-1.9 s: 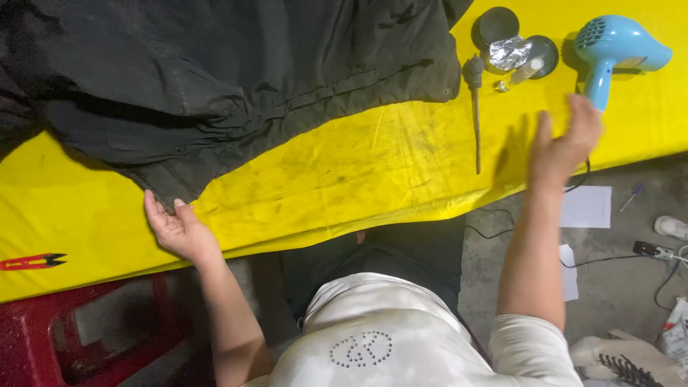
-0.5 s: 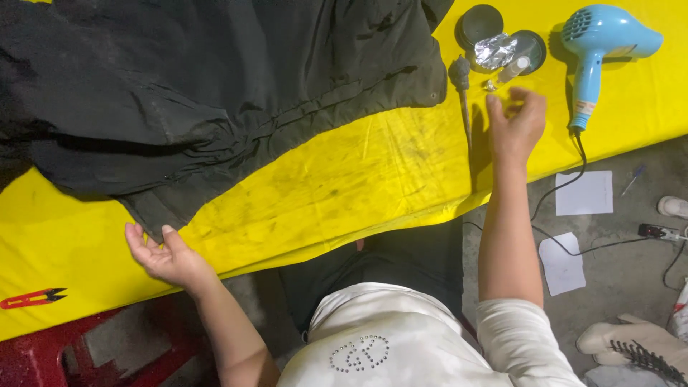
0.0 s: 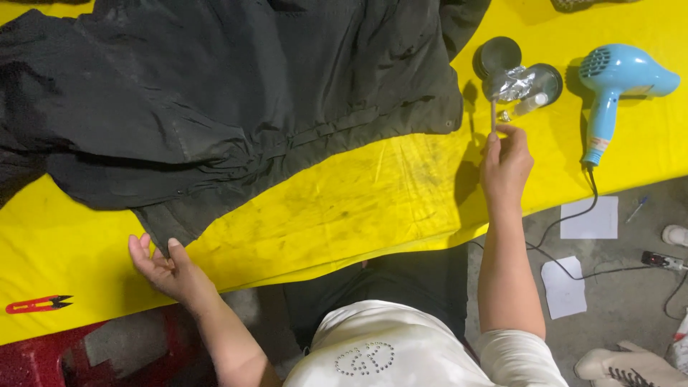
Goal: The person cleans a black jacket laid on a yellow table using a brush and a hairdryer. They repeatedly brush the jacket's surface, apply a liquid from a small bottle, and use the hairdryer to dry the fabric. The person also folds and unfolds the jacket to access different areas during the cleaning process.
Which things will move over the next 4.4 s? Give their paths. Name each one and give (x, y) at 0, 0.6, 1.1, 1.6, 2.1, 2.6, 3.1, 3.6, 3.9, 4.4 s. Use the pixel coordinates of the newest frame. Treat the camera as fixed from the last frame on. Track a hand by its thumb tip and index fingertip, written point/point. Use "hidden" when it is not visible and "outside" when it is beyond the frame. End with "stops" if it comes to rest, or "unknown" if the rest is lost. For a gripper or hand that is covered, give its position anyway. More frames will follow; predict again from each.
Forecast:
black jacket: (247, 91) (247, 91) (247, 91) (247, 91) (247, 91) (247, 92) (244, 95) (248, 93) (254, 102) (259, 102)
long-handled brush with gray head: (493, 121) (493, 83) (488, 92) (411, 145) (331, 176) (337, 163) (426, 142) (462, 138) (436, 132) (438, 131)
left hand: (171, 243)/(132, 242) (164, 244)/(124, 239) (170, 238)/(134, 231) (172, 234)/(128, 233) (269, 185)/(266, 168) (306, 147)/(305, 138) (307, 152)/(305, 137) (310, 160)/(307, 140) stops
right hand: (494, 135)/(498, 128) (489, 101)/(485, 84) (483, 99)/(482, 87) (415, 166)/(414, 137) (346, 199)/(330, 181) (346, 188)/(331, 165) (427, 176)/(421, 142) (461, 165)/(460, 137) (436, 160)/(432, 132) (443, 160)/(437, 133)

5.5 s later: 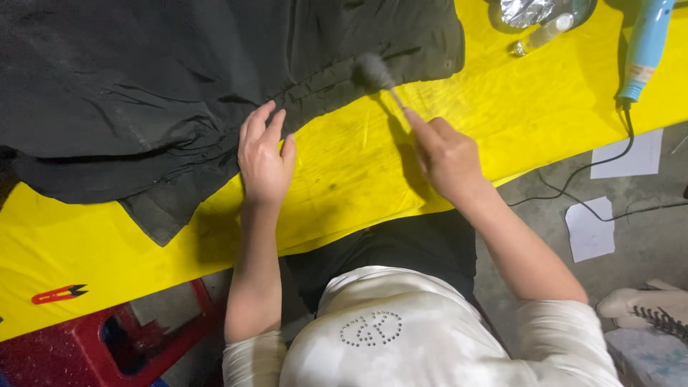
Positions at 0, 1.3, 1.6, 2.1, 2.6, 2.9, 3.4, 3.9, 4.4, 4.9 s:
black jacket: (220, 67) (212, 71) (212, 71) (212, 71) (212, 71) (212, 71) (212, 71) (212, 71) (209, 78) (206, 79)
long-handled brush with gray head: (404, 109) (452, 102) (404, 114) (439, 108) (435, 77) (369, 119) (370, 125) (354, 124) (313, 157) (343, 123)
left hand: (290, 134)/(284, 112) (278, 164)/(273, 145) (302, 135)/(298, 116) (314, 132)/(311, 108) (321, 143)/(318, 117) (322, 145)/(316, 119) (307, 157)/(300, 136) (280, 159)/(272, 138) (266, 99)/(261, 94) (257, 96)/(258, 98)
right hand: (419, 137)/(405, 117) (454, 130)/(451, 103) (415, 144)/(407, 119) (447, 139)/(439, 113) (437, 113)/(435, 82) (376, 149)/(365, 121) (386, 154)/(372, 128) (370, 153)/(354, 128) (330, 179)/(315, 163) (360, 150)/(342, 126)

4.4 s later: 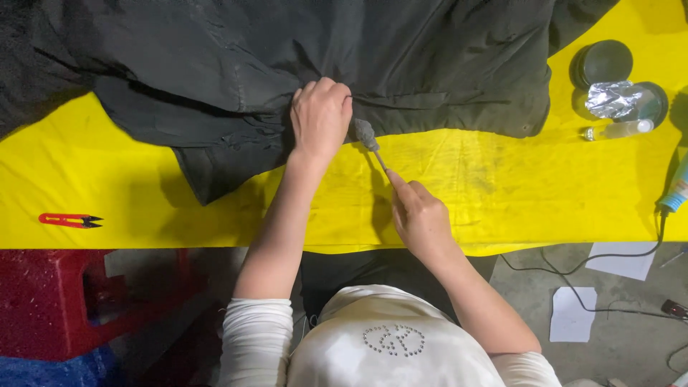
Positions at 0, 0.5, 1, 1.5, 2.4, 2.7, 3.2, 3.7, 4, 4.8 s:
long-handled brush with gray head: (385, 168) (423, 147) (436, 150) (392, 167) (493, 154) (535, 152) (536, 177) (536, 160) (530, 144) (517, 160)
right hand: (394, 193)/(386, 174) (429, 176)/(421, 149) (438, 177)/(432, 148) (400, 196)/(393, 172) (482, 186)/(488, 156) (531, 180)/(536, 153) (534, 201)/(537, 180) (532, 187)/(537, 163) (522, 171)/(530, 145) (511, 185)/(518, 160)

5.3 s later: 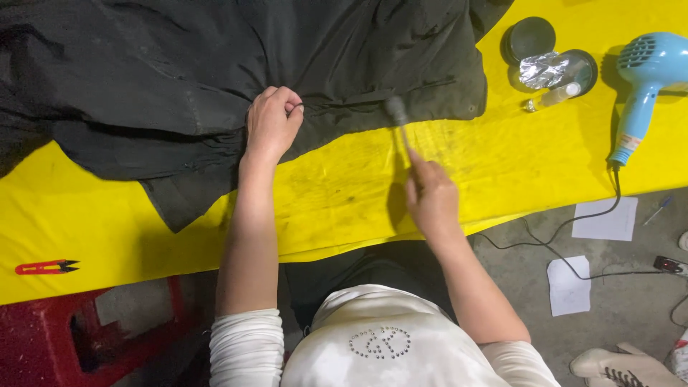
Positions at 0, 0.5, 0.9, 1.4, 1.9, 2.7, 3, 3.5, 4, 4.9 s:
long-handled brush with gray head: (409, 148) (383, 155) (417, 140) (420, 140) (377, 137) (420, 130) (476, 122) (368, 148) (469, 127) (473, 139)
right hand: (410, 178)/(407, 151) (386, 183)/(380, 157) (418, 171)/(413, 142) (422, 169)/(417, 141) (383, 165)/(374, 144) (422, 159)/(418, 134) (474, 148)/(475, 125) (376, 177)/(365, 153) (470, 154)/(469, 130) (468, 167)/(470, 142)

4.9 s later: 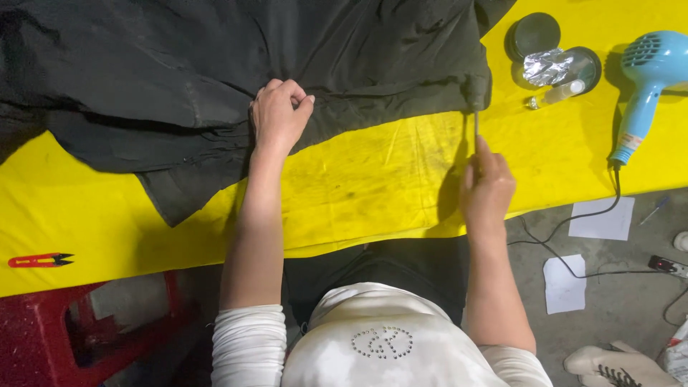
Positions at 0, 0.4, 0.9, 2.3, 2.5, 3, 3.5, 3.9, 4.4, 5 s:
black jacket: (256, 70) (258, 63) (263, 57) (254, 66) (255, 67) (253, 72) (253, 69) (258, 59) stops
long-handled brush with gray head: (476, 134) (430, 148) (502, 133) stops
small clear spray bottle: (563, 91) (563, 91) (563, 91) (466, 78) (480, 74) (513, 65) (393, 138) (549, 84) (560, 95) (563, 93)
light blue hairdryer: (654, 71) (654, 71) (654, 71) (654, 71) (654, 71) (654, 71) (654, 71) (654, 71) (654, 71) (687, 74)
right hand: (470, 163)/(473, 138) (430, 180)/(428, 152) (502, 159)/(507, 139) (450, 94)/(477, 46) (417, 117)/(398, 90) (498, 76)/(519, 39) (381, 134)/(373, 101) (532, 91)/(562, 73) (539, 100)/(615, 74) (639, 127)/(656, 126)

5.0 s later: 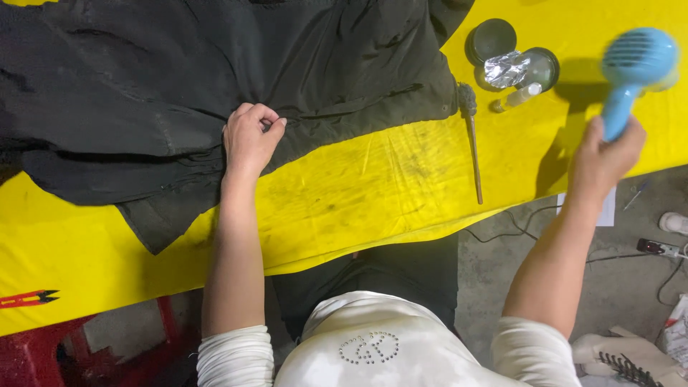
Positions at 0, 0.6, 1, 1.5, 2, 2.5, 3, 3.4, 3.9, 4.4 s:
black jacket: (230, 82) (222, 96) (220, 95) (219, 95) (222, 92) (222, 91) (217, 98) (223, 108) (231, 112) (241, 107)
light blue hairdryer: (636, 69) (406, 154) (396, 148) (425, 149) (603, 138) (622, 92) (602, 68) (517, 139) stops
left hand: (283, 120)/(279, 125) (283, 126)/(278, 126) (281, 124)/(278, 125) (282, 124)/(278, 124) (284, 122)/(280, 125) (284, 122)/(280, 124) (284, 122)/(281, 124) (280, 131)/(277, 131) (264, 182)/(257, 166) (259, 177)/(251, 163)
right hand: (600, 121)/(616, 119) (423, 201)/(423, 206) (401, 187)/(411, 187) (430, 188)/(437, 184) (605, 181)/(593, 169) (599, 129)/(614, 142) (590, 100)/(617, 106) (522, 131)/(552, 120) (426, 152)/(438, 131) (389, 117)/(383, 100)

